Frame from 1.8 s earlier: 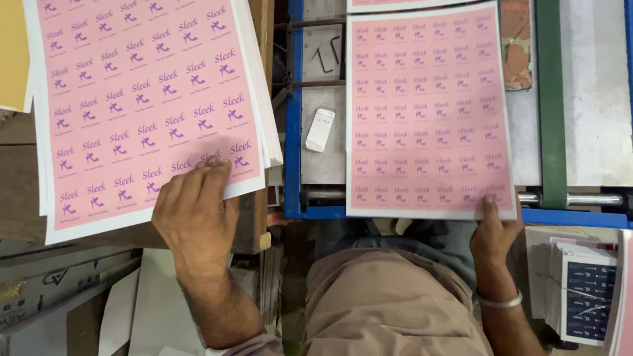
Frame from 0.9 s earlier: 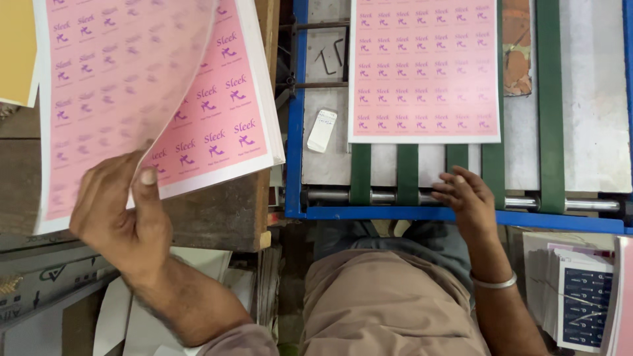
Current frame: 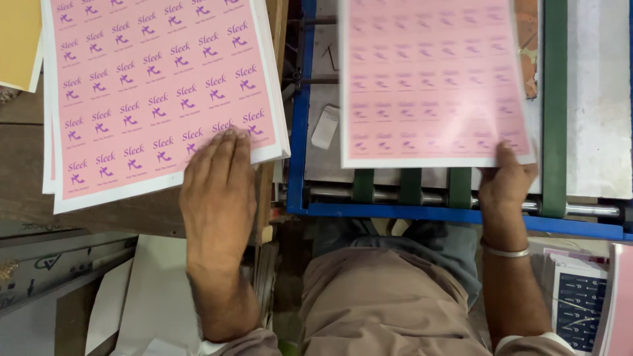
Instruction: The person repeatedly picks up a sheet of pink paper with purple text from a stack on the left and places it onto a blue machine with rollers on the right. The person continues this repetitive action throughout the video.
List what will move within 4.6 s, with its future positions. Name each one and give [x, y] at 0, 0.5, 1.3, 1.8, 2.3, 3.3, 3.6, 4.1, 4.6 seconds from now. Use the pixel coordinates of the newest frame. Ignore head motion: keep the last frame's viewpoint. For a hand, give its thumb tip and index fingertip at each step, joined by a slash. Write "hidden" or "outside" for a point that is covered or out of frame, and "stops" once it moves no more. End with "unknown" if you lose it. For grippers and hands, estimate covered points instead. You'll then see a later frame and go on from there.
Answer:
pink printed sheet: [433, 69] [445, 124] [446, 76] [458, 44] [458, 44] [458, 44] hidden hidden hidden
pink printed sheet: [158, 89] [171, 77] [175, 82] [126, 74] [305, 88] [454, 113] [450, 88] [436, 56] [436, 56]
pink printed sheet: hidden hidden hidden [223, 95] [223, 95] [172, 78] [169, 85] [157, 93] [283, 103]
left hand: [251, 162]/[241, 134] [252, 164]/[243, 140] [256, 185]/[247, 149] [155, 139]/[158, 144] [361, 234]/[348, 191] [245, 166]/[242, 138] [249, 170]/[243, 139] [214, 182]/[218, 140] [374, 187]/[375, 144]
right hand: [504, 143]/[513, 135] [496, 222]/[506, 208] [491, 162]/[488, 154] [451, 174]/[443, 163] [429, 150]/[422, 129] [490, 213]/[489, 207] [491, 177]/[493, 173] [484, 167]/[476, 162] [397, 171]/[379, 149]

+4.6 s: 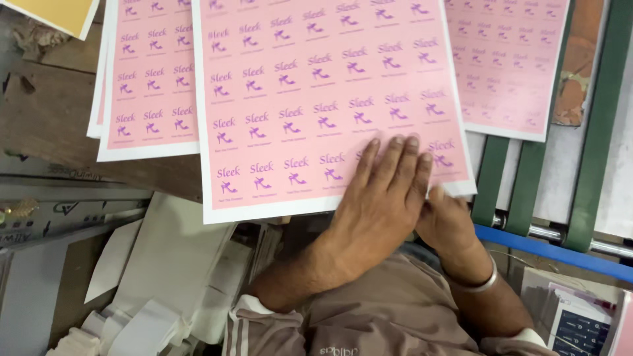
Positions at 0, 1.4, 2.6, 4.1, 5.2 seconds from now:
pink printed sheet: [326, 94] [467, 124] [489, 54] hidden hidden
pink printed sheet: [153, 74] [226, 60] [284, 75] [472, 116] [502, 52]
pink printed sheet: hidden hidden [149, 72] [230, 60] [350, 66]
left hand: [407, 189]/[415, 147] [277, 145]/[281, 123] [333, 181]/[344, 138] [278, 149]/[279, 128] [410, 207]/[405, 161]
right hand: [429, 178]/[411, 153] [506, 218]/[507, 214] [432, 193]/[414, 168] [511, 205]/[516, 198] [425, 176]/[408, 148]

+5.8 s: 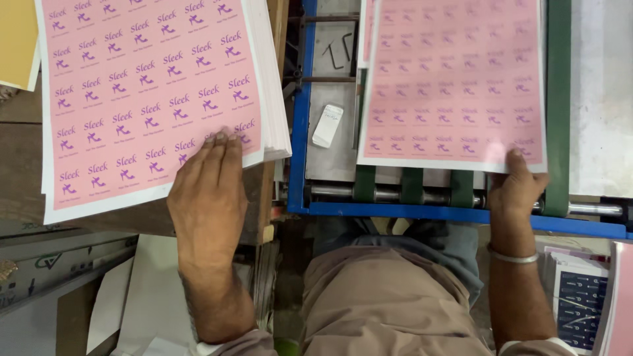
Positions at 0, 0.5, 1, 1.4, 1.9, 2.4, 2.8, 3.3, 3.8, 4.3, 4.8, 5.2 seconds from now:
pink printed sheet: [455, 77] [446, 122] [451, 90] [449, 73] [449, 73] [449, 73] [449, 73] [449, 73] hidden hidden hidden hidden
pink printed sheet: [150, 94] [158, 91] [162, 94] [155, 104] [272, 117] [441, 92] [457, 108] [447, 120] [453, 85] [453, 53] stops
pink printed sheet: hidden hidden hidden hidden [88, 113] [88, 113] [150, 94] [170, 79] [178, 81] [171, 83] [269, 108] [426, 82]
left hand: [232, 161]/[232, 136] [235, 151]/[235, 134] [241, 161]/[237, 141] [222, 182]/[223, 150] [380, 200]/[382, 160] [267, 154]/[246, 122] [226, 120]/[214, 107] [245, 153]/[244, 140] [264, 166]/[251, 151] [240, 190]/[238, 159] [380, 218]/[368, 175] [265, 164]/[248, 129]
right hand: [513, 153]/[527, 151] [492, 223]/[495, 216] [494, 174]/[503, 170] [487, 174]/[480, 168] [408, 184]/[397, 151] [512, 160]/[526, 143] [514, 192]/[529, 182] [487, 213]/[491, 206] [485, 164]/[483, 161] [471, 180]/[466, 172] [378, 176]/[369, 149] [494, 147]/[503, 141]

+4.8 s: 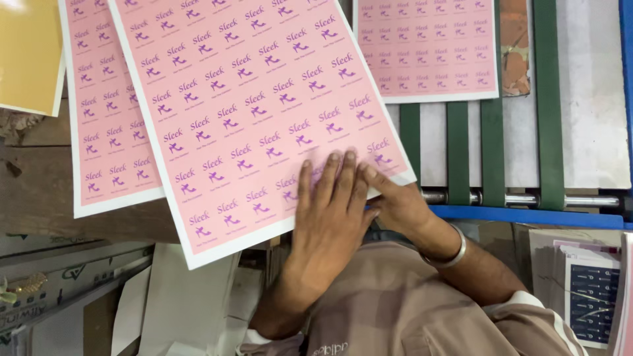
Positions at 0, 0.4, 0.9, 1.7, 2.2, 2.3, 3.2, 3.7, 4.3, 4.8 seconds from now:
pink printed sheet: [259, 111] [414, 79] [436, 113] [432, 73] [430, 49] [430, 49] [430, 49] [430, 49] hidden hidden
pink printed sheet: [107, 114] [107, 114] [174, 87] [177, 90] [160, 92] [194, 92] [444, 80] [434, 103] [430, 65] [413, 44]
pink printed sheet: hidden hidden hidden hidden [245, 112] [245, 112] [245, 112] [172, 79] [171, 82] [139, 99]
left hand: [374, 210]/[359, 170] [261, 166]/[243, 133] [249, 155]/[240, 140] [259, 165]/[242, 149] [204, 173]/[203, 142] [268, 171]/[250, 148] [248, 162]/[235, 140] [246, 164]/[239, 146] [253, 178]/[238, 147] [178, 148]/[170, 128]
right hand: [371, 171]/[361, 146] [487, 137]/[496, 131] [487, 199]/[491, 191] [477, 145]/[474, 144] [446, 164]/[439, 154] [416, 169]/[404, 152] [501, 158]/[512, 147] [479, 193]/[483, 187] [479, 148]/[474, 145] [463, 169]/[457, 162]

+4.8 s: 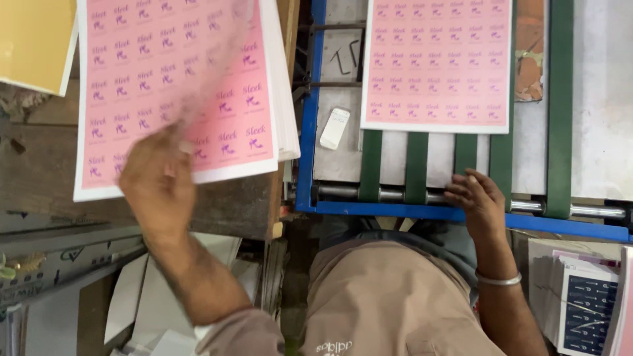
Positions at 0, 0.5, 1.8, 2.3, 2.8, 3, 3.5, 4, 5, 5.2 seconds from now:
pink printed sheet: [153, 87] [260, 118] [451, 77] [445, 39] [445, 39] [445, 39] [445, 39] [445, 39] hidden hidden
pink printed sheet: [235, 114] [235, 114] [185, 78] [186, 80] [250, 96] [276, 97] [464, 75] [447, 104] [447, 36] [447, 36]
pink printed sheet: hidden hidden hidden hidden [113, 98] [113, 98] [113, 98] [184, 67] [184, 80] [154, 87]
left hand: [189, 138]/[182, 118] [382, 203]/[368, 158] [254, 157]/[250, 138] [254, 173]/[251, 139] [343, 181]/[346, 143] [375, 206]/[359, 161] [254, 153]/[252, 133] [263, 165]/[254, 132] [253, 181]/[240, 145] [195, 156]/[190, 129]
right hand: [472, 177]/[467, 168] [407, 143]/[405, 118] [486, 164]/[497, 158] [481, 155]/[475, 152] [395, 187]/[377, 158] [404, 155]/[399, 133] [526, 154]/[537, 150] [492, 205]/[494, 201] [483, 167]/[478, 161] [449, 164]/[441, 154]

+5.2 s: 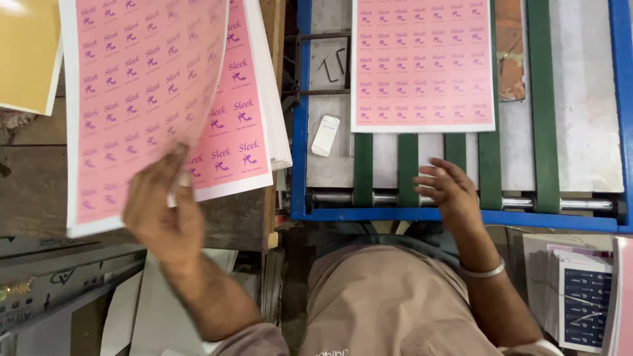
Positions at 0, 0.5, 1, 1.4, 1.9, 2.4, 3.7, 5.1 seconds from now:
pink printed sheet: [140, 104] [303, 97] [452, 99] [432, 123] [431, 87] [428, 65] [428, 65] hidden
pink printed sheet: [235, 124] [235, 124] [235, 124] [172, 89] [172, 97] [151, 99] [433, 133] [427, 59]
pink printed sheet: hidden hidden hidden hidden hidden hidden [167, 89] [182, 97]
left hand: [185, 172]/[179, 144] [340, 216]/[323, 179] [245, 175]/[248, 147] [247, 168]/[241, 147] [256, 173]/[245, 149] [193, 173]/[195, 148] [249, 163]/[243, 146] [239, 172]/[241, 139]
right hand: [439, 169]/[431, 159] [427, 150]/[426, 132] [505, 176]/[515, 169] [483, 208]/[486, 201] [478, 158]/[485, 153] [462, 176]/[457, 168] [490, 215]/[501, 203] [428, 176]/[419, 161]

